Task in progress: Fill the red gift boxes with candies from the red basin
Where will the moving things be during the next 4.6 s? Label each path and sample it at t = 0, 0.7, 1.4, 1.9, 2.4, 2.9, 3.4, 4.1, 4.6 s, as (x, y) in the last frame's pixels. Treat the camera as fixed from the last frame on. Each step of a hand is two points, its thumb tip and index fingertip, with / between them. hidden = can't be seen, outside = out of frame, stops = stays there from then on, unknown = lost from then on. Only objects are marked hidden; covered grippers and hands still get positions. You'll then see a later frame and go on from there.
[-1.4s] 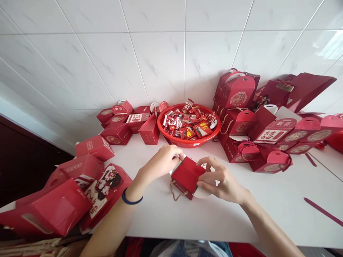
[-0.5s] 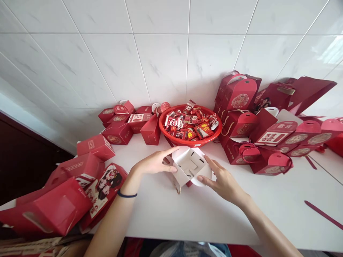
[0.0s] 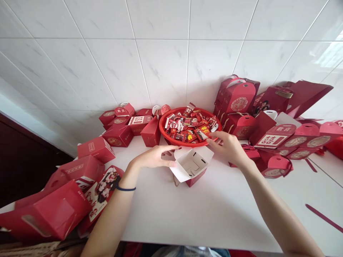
handful of red and white wrapped candies: hidden (202, 117) (208, 121) (207, 120) (206, 118) (210, 120) (209, 119) (213, 125) (205, 133)
small wrapped candies: hidden hidden (188, 117) (184, 114) (195, 109) (194, 118) (194, 107) (189, 137) (190, 168)
left hand: (177, 164)/(181, 147) (176, 132)/(178, 131) (189, 119)/(191, 118) (184, 111)/(186, 115) (201, 112)/(202, 111) (193, 122)/(197, 122) (196, 107)/(194, 114) (194, 140)/(191, 143) (190, 141)/(188, 139)
right hand: (206, 139)/(206, 137) (195, 120)/(197, 115) (206, 114)/(207, 116) (207, 113)/(206, 115) (201, 116)/(203, 116) (206, 115)/(208, 114) (207, 112)/(207, 113) (205, 129)/(206, 132) (194, 126)/(200, 131)

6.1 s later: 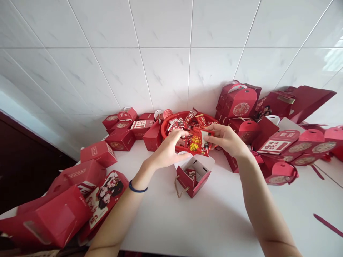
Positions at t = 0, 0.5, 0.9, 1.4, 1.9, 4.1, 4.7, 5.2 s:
red gift box with gold cord: (193, 176) (191, 178) (191, 178) (192, 178) (193, 180) (308, 172) stops
red and yellow snack packet: (196, 143) (189, 176) (189, 176) hidden hidden hidden hidden hidden
left hand: (190, 156)/(191, 142) (178, 174)/(182, 163) (180, 178)/(184, 163) (182, 170)/(188, 158) (193, 174)/(185, 172) (206, 181)/(211, 173) (204, 184)/(210, 176) (200, 180)/(206, 173)
right hand: (201, 139)/(202, 136) (197, 166)/(193, 168) (198, 183)/(195, 169) (208, 176)/(213, 173) (202, 183)/(200, 173) (306, 162)/(318, 163) (294, 165)/(318, 168) unknown

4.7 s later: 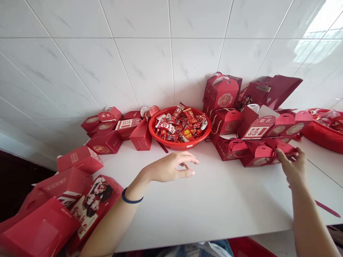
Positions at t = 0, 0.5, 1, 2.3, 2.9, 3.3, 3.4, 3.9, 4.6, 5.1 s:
red gift box with round gold emblem: (105, 143) (105, 143) (105, 143) (182, 155) (188, 167) (185, 168) (185, 169) (185, 168) (185, 171) (182, 166)
left hand: (195, 175)/(199, 166) (191, 172)/(196, 164) (161, 139)/(163, 133) (169, 136)/(173, 148) (188, 156)/(188, 153) (165, 166)/(176, 171) (163, 167)/(173, 174) (170, 165)/(180, 151) (169, 160)/(170, 163) (168, 153)/(169, 154)

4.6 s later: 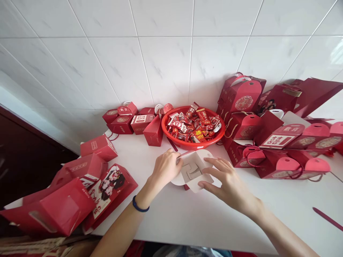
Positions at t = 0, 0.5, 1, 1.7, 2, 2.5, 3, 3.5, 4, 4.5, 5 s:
handful of red candy packets: hidden hidden (196, 122) (212, 114) (215, 116) (214, 118) (213, 118) (213, 117) (213, 118) (212, 119) (197, 131)
small red wrapped candy: hidden hidden hidden hidden hidden hidden (183, 106) (198, 125) (198, 125) (186, 175) (186, 175)
left hand: (179, 158)/(180, 161) (178, 151)/(179, 152) (180, 141)/(182, 144) (197, 128)/(203, 127) (202, 134)/(207, 128) (196, 122)/(199, 119) (184, 107)/(184, 101) (197, 126)/(201, 127) (203, 130)/(197, 131) (199, 147)/(197, 149) (183, 150)/(189, 149)
right hand: (200, 183)/(203, 175) (204, 151)/(202, 147) (192, 127)/(194, 122) (212, 115)/(215, 114) (215, 115)/(217, 116) (214, 114)/(215, 113) (213, 114)/(214, 112) (213, 113)/(213, 112) (213, 113)/(213, 111) (211, 112)/(212, 112) (196, 131)/(195, 129)

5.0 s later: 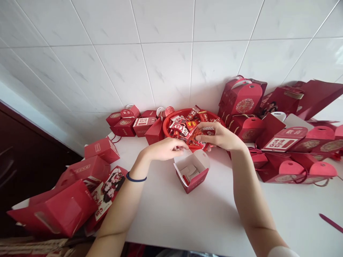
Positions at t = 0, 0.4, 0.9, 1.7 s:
red gift box with round gold emblem: (191, 171) (191, 171) (191, 171) (197, 179)
handful of red candy packets: (197, 134) (193, 168) (193, 168) hidden
left hand: (184, 153)/(190, 152) (182, 148)/(189, 146) (179, 148)/(181, 148) (190, 178)/(196, 166)
right hand: (196, 134)/(195, 132) (187, 143)/(192, 147) (189, 145)/(188, 148) (203, 169)/(205, 151)

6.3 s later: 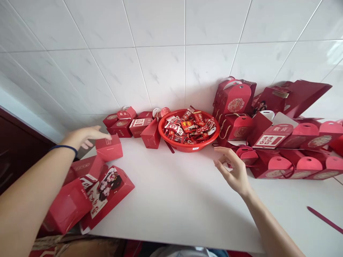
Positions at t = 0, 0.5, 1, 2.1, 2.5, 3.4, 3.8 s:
red gift box with white square label: hidden hidden (199, 166) (191, 170) stops
right hand: (215, 159)/(214, 152) (210, 162)/(208, 156) (212, 161)/(209, 147) (203, 142)/(202, 143) (198, 134)/(196, 130) (198, 140)/(197, 135) (202, 118)/(199, 120)

